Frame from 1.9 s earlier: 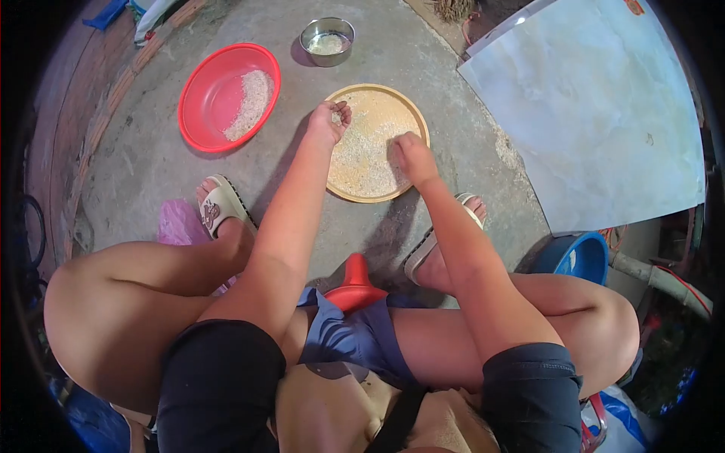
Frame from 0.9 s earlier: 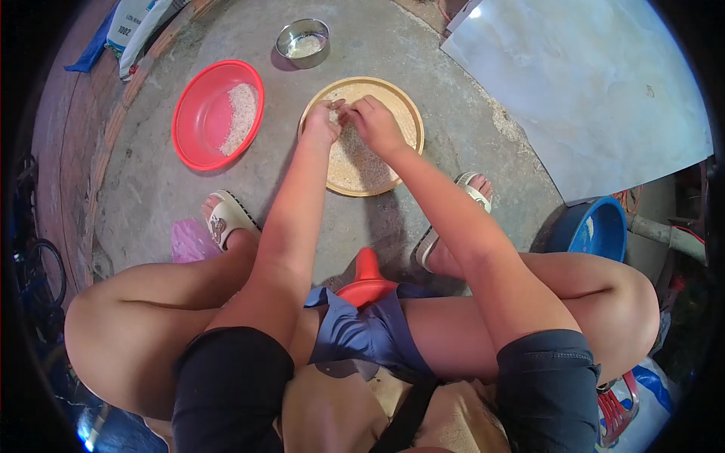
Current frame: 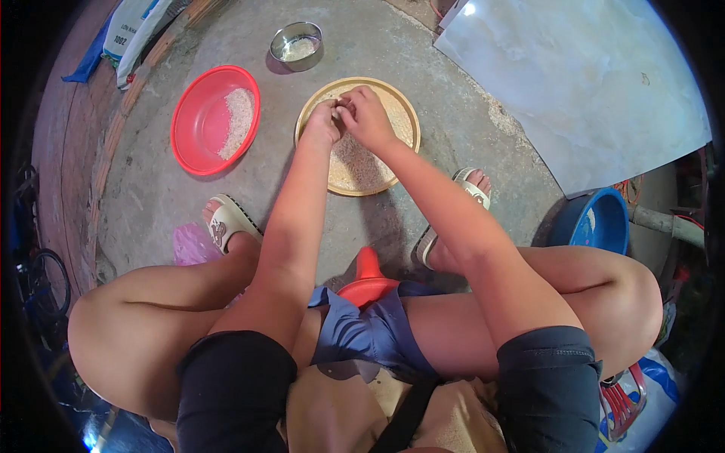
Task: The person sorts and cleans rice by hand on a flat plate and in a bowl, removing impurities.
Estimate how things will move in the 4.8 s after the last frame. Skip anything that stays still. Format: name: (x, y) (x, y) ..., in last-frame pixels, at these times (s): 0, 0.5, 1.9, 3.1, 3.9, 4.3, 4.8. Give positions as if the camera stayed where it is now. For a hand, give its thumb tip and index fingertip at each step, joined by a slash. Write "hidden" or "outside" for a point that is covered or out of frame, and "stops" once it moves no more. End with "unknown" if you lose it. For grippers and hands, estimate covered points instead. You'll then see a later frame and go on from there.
round yellow tray of rice: (358, 137) (358, 137) (352, 136) (56, 91) (44, 122) (344, 16) (417, 62)
left hand: (333, 99)/(345, 98) (385, 104)/(387, 103) (303, 142)/(290, 137) unknown
right hand: (344, 110)/(346, 102) (387, 104)/(374, 103) (401, 99)/(408, 100) unknown

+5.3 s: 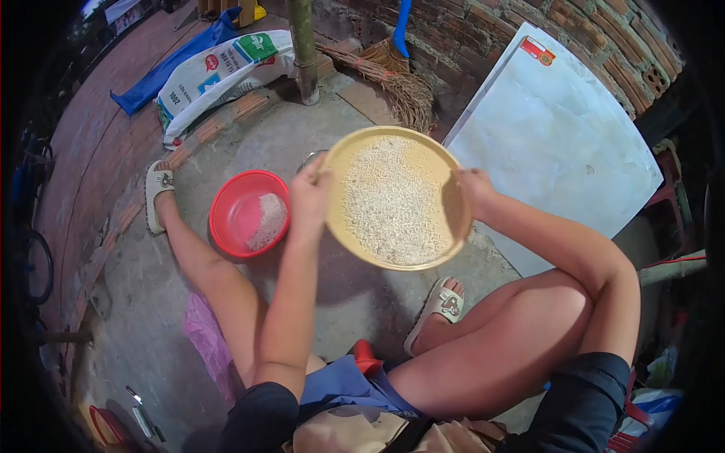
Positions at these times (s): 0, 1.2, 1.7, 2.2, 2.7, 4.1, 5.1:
round yellow tray of rice: (395, 198) (370, 204) (366, 193) (376, 198) (376, 196) (361, 190) (215, 168)
left hand: (326, 170)/(323, 156) (302, 176)/(300, 164) (291, 171)/(285, 158) (301, 174)/(295, 163) (295, 178)/(287, 170) (288, 177)/(278, 175) (113, 199)/(117, 186)
right hand: (453, 168)/(455, 175) (433, 177)/(438, 182) (424, 160)/(428, 168) (428, 165)/(431, 171) (422, 165)/(423, 171) (419, 151)/(411, 162) (317, 66)/(307, 83)

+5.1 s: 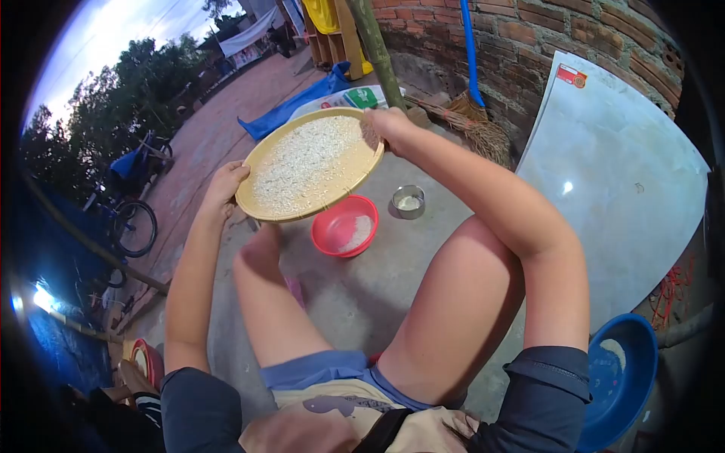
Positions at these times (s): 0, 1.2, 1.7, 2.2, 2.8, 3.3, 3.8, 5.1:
round yellow tray of rice: (309, 164) (442, 238) (415, 266) stops
left hand: (249, 165)/(251, 162) (400, 224)/(400, 218) (383, 249)/(383, 242) (421, 246)/(417, 236) (414, 242)/(416, 239) (418, 245)/(423, 238) (404, 249)/(403, 233) (399, 249)/(407, 237)
right hand: (364, 112)/(363, 122) (475, 233)/(481, 233) (447, 265)/(452, 265) (448, 263)/(454, 264) (445, 241)/(448, 244) (448, 246)/(441, 243) (422, 185)/(419, 191) (407, 280)/(408, 273)

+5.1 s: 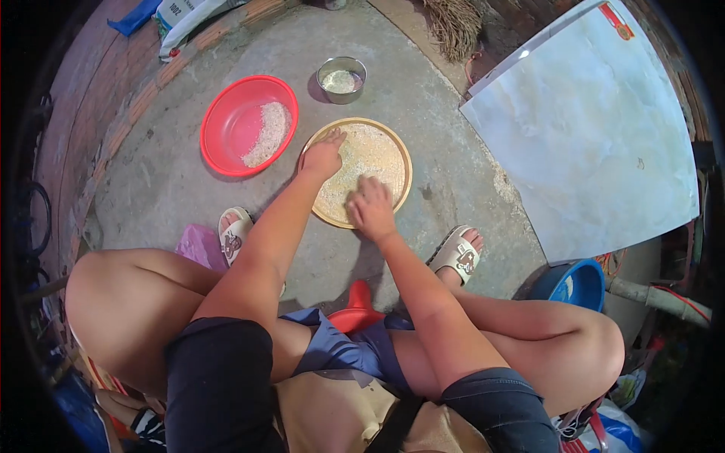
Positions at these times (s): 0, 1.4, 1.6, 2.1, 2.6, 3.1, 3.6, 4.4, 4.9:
left hand: (333, 154)/(344, 134) (393, 161)/(393, 158) (361, 152)/(361, 148) (374, 199)/(371, 192) (358, 157)/(357, 153) (364, 159)/(366, 143) (351, 164)/(345, 138) (350, 164)/(347, 140) (331, 132)/(342, 139)
right hand: (355, 204)/(355, 193) (398, 152)/(388, 151) (401, 156)/(390, 155) (400, 159)/(392, 163) (399, 160)/(390, 160) (398, 145)/(394, 147) (383, 113)/(386, 122) (375, 146)/(375, 145) (361, 174)/(360, 169)

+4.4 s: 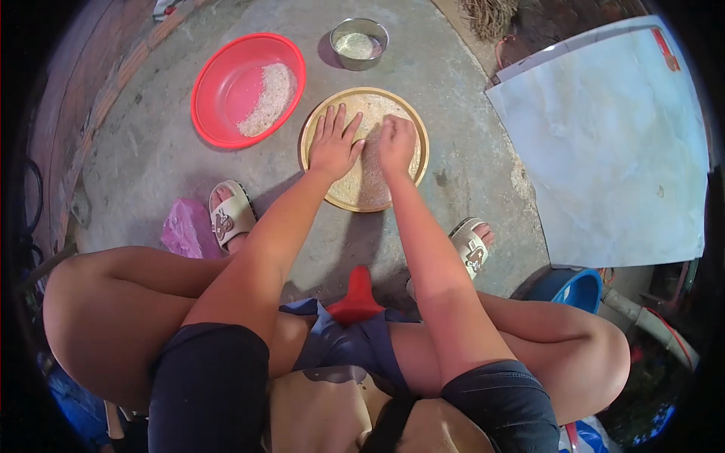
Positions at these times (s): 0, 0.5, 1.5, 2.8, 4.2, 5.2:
left hand: (362, 140)/(361, 113) (343, 103)/(354, 111) (347, 116)/(360, 123) (337, 109)/(356, 116) (344, 109)/(356, 109) (338, 104)/(356, 108)
right hand: (392, 124)/(391, 122) (373, 153)/(373, 147) (391, 131)/(390, 130) (369, 150)/(367, 146) (389, 140)/(394, 126) (354, 124)/(352, 118)

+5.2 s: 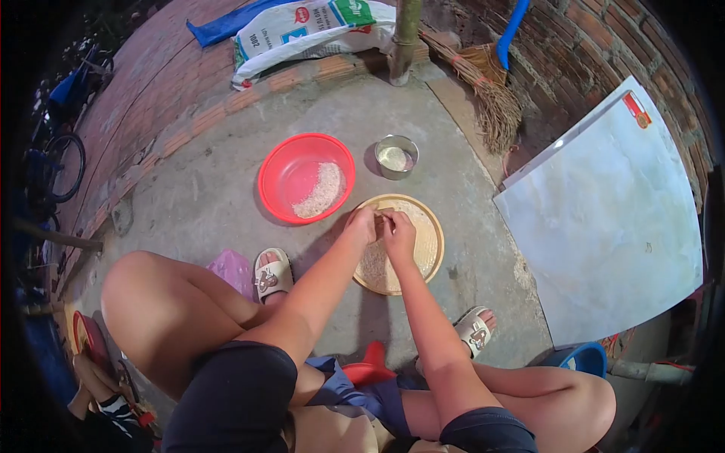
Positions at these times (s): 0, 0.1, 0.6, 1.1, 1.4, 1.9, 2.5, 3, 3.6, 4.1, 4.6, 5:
left hand: (376, 204)/(390, 209) (376, 196)/(391, 201) (358, 207)/(371, 210) (373, 198)/(384, 200) (378, 162)/(377, 167) (366, 208)/(370, 210) (369, 201)/(379, 202) (370, 210)/(380, 212) (369, 206)/(380, 209) (366, 208)/(377, 210) (379, 211)/(387, 215) (388, 148)/(393, 150)
right hand: (388, 220)/(387, 215) (385, 215)/(385, 209) (381, 237)/(382, 231) (403, 237)/(411, 222) (405, 241)/(414, 225) (374, 264)/(376, 257) (403, 222)/(410, 210) (394, 226)/(395, 221) (394, 237)/(408, 220) (366, 261)/(368, 255) (397, 225)/(399, 219) (424, 242)/(428, 234)

